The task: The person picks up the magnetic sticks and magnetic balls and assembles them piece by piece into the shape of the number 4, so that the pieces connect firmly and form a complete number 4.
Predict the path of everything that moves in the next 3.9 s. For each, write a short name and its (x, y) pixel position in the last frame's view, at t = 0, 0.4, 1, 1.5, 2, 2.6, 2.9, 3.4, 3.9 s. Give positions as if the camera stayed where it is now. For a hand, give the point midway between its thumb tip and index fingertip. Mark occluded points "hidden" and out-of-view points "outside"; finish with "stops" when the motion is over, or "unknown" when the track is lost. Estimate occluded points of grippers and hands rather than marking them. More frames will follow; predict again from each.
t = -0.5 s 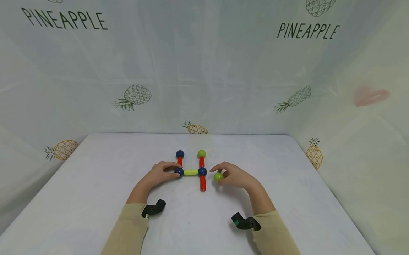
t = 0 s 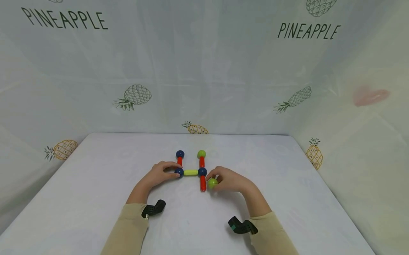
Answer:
green magnetic ball: (212, 183) (209, 186) (207, 193) (205, 194) stops
right hand: (210, 188) (207, 192) (205, 198) (203, 198) (201, 198) (200, 198) (202, 198) (202, 197) (202, 193)

